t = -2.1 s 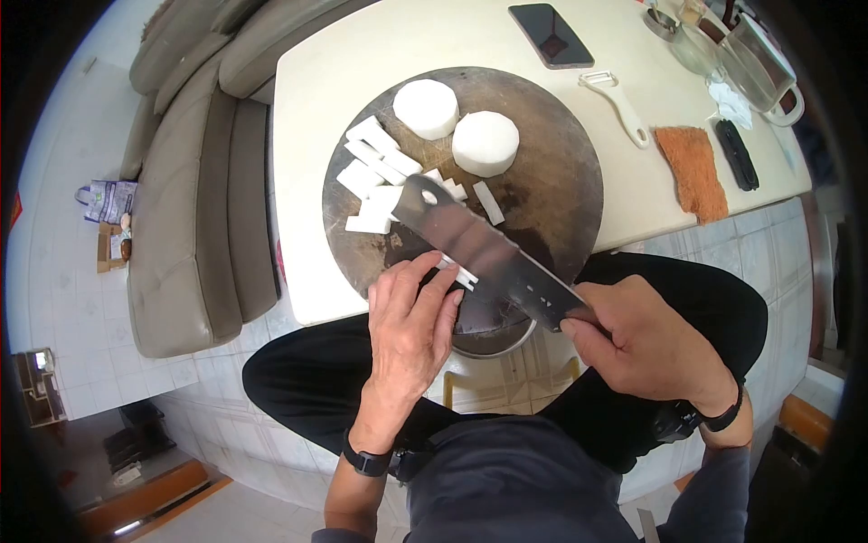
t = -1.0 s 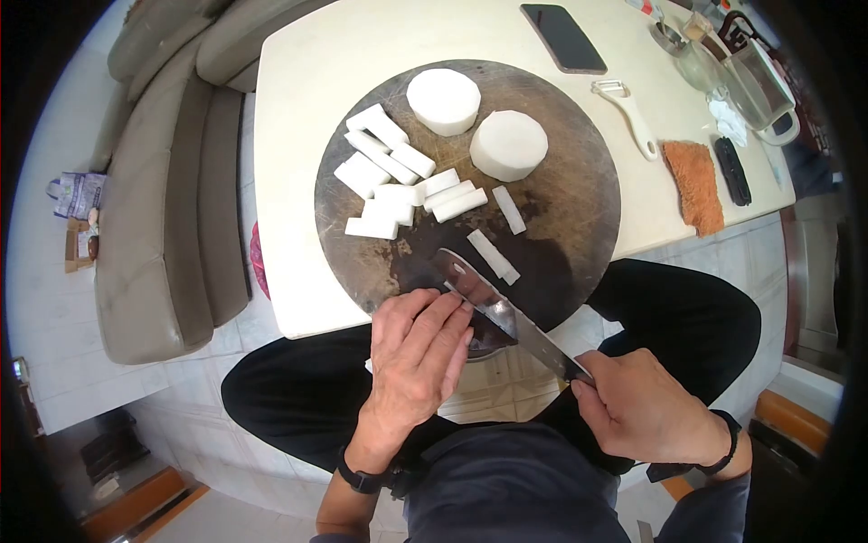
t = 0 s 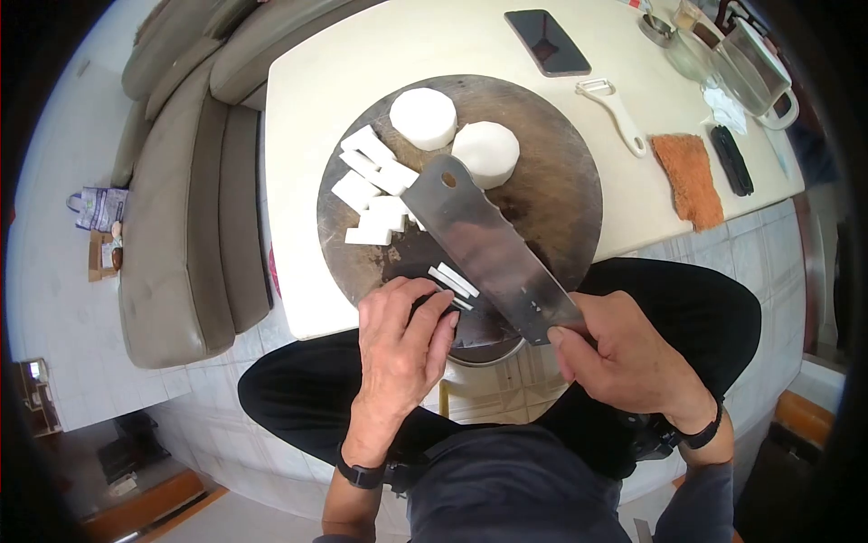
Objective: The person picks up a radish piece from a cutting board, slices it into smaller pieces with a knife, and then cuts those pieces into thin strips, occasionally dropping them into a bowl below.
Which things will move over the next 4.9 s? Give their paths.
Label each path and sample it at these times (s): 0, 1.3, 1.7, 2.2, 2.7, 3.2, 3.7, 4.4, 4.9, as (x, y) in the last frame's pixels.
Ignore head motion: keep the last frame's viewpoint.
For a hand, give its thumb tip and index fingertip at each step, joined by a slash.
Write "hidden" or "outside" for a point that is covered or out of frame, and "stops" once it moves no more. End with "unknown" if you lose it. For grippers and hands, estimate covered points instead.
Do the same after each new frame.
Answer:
steel cleaver: (491, 248) (478, 280) (482, 305) (469, 321) (416, 289) (454, 300) (509, 302) (498, 329) (488, 329)
left hand: (448, 318)/(447, 297) (436, 314)/(443, 298) (442, 332)/(447, 310) (442, 335)/(440, 317) (440, 336)/(441, 316) (439, 334)/(441, 316) (428, 331)/(427, 307) (442, 334)/(443, 313) (442, 335)/(440, 317)
right hand: (554, 339)/(575, 346) (552, 361)/(566, 361) (546, 387)/(558, 381) (542, 414)/(552, 397) (495, 368)/(506, 359) (541, 382)/(554, 374) (574, 399)/(588, 395) (574, 395)/(586, 388) (579, 404)/(588, 390)

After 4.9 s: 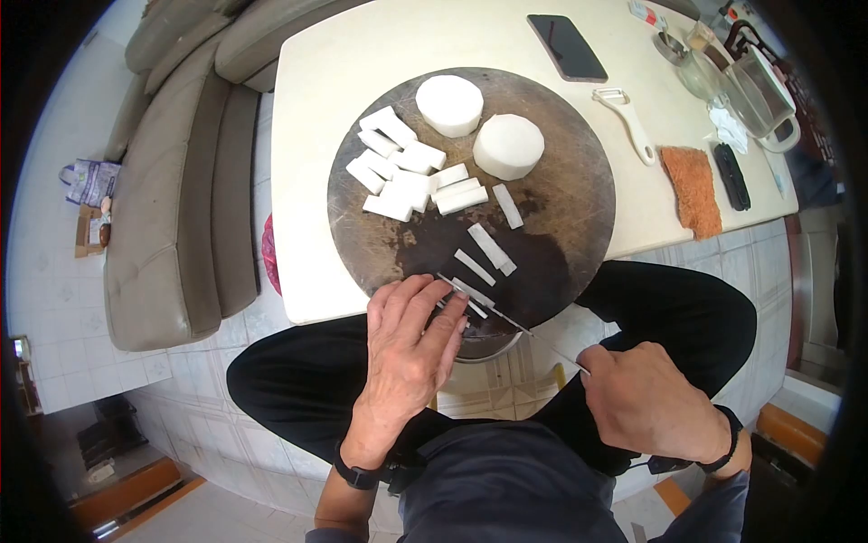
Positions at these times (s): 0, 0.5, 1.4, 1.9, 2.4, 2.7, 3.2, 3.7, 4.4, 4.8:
steel cleaver: (505, 319) (492, 318) (592, 258) (594, 268) (588, 273) (589, 276) (593, 274) (578, 276) (530, 305) (495, 333)
radish piece cut into thin strips: (468, 301) (469, 307) (474, 305) (464, 324) (464, 343) (468, 368) hidden hidden hidden hidden
narrow white radish strip: (475, 267) (475, 267) (475, 267) (475, 267) (475, 267) (475, 267) (475, 267) (475, 267) (471, 304) (470, 305)
left hand: (455, 323)/(456, 305) (453, 329)/(452, 312) (476, 346)/(478, 285) (455, 348)/(460, 312) (446, 351)/(457, 335) (452, 367)/(462, 359) (490, 354)/(491, 338) (474, 315)/(478, 292) (479, 330)/(477, 311) (471, 341)/(466, 331)
right hand: (592, 395)/(601, 381) (586, 398)/(590, 379) (648, 344)/(651, 358) (643, 349)/(650, 364) (640, 352)/(647, 367) (640, 353)/(644, 366) (640, 354)/(643, 367) (631, 355)/(632, 364) (600, 380)/(609, 370) (584, 413)/(591, 394)

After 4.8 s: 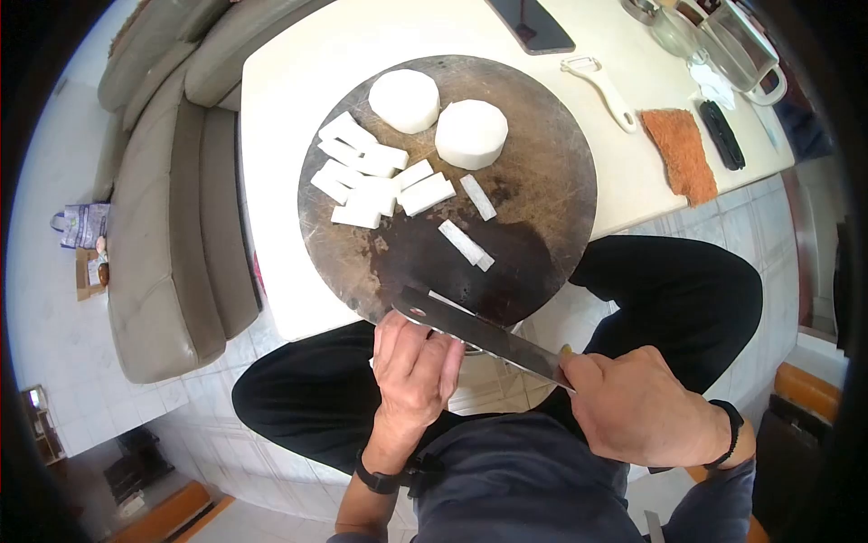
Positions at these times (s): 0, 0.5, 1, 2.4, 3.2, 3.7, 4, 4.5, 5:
steel cleaver: (477, 333) (429, 312) (456, 301) (452, 317) (466, 255) (451, 261) (464, 228) (509, 183) (521, 175)
narrow white radish strip: (452, 304) (449, 303) (448, 304) (452, 312) hidden hidden (414, 305) (454, 362) hidden
left hand: (457, 341)/(448, 333) (446, 342)/(450, 321) (457, 335)/(454, 322) (459, 337)/(450, 327) (432, 329)/(423, 309) (401, 282)/(425, 245) (400, 298)/(409, 272) (467, 374)/(472, 357) (452, 321)/(444, 310)
right hand: (579, 408)/(585, 387) (539, 390)/(540, 368) (572, 393)/(576, 372) (565, 396)/(570, 378) (555, 335)/(569, 331) (541, 347)/(559, 373) (545, 319)/(555, 345) (582, 292)/(592, 326) (581, 290)/(592, 316)

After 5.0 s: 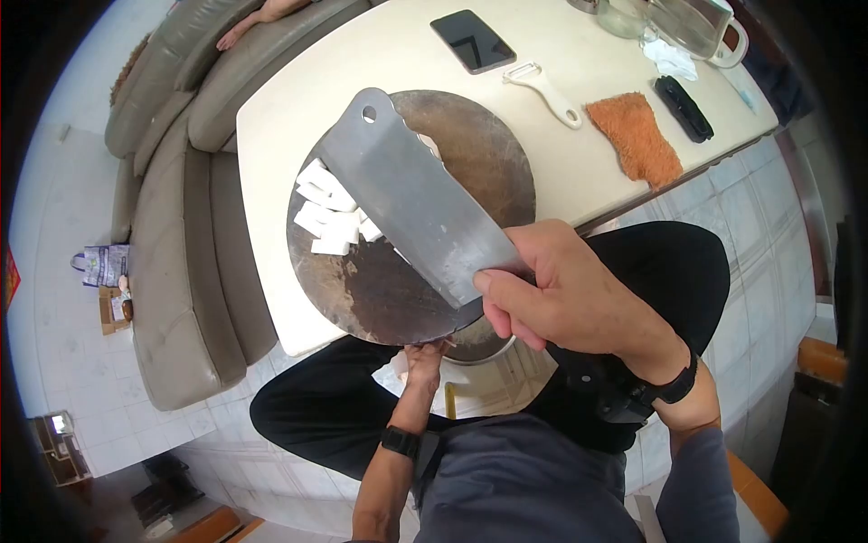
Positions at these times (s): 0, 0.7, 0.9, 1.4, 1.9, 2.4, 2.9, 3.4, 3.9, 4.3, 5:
steel cleaver: (414, 198) (416, 203) (416, 205) (414, 209) (421, 199) (422, 195) (422, 201) (416, 241) (472, 171) (472, 182) (465, 181)
flat white radish slice: (412, 259) (412, 259) (412, 259) (412, 259) (412, 259) (415, 263) (404, 294) (432, 322) (413, 312) hidden hidden
thin translucent radish slice: hidden hidden hidden hidden hidden (415, 264) (415, 264) (415, 264) (415, 264) (421, 264) (420, 292)
left hand: (444, 333)/(436, 323) (444, 334)/(435, 322) (442, 329)/(435, 323) (417, 323)/(426, 318) (444, 346)/(446, 341) (416, 285)/(396, 251) (407, 312)/(387, 287) (413, 311)/(398, 294) (399, 322)/(405, 301) (429, 291)/(427, 256) (427, 302)/(420, 286)
right hand: (484, 286)/(502, 309) (487, 283)/(504, 304) (488, 285)/(506, 299) (485, 287)/(506, 302) (490, 280)/(508, 289) (484, 277)/(483, 274) (486, 283)/(503, 283) (484, 308)/(504, 304) (514, 256)/(529, 257) (519, 255)/(532, 255) (522, 261)/(539, 265)

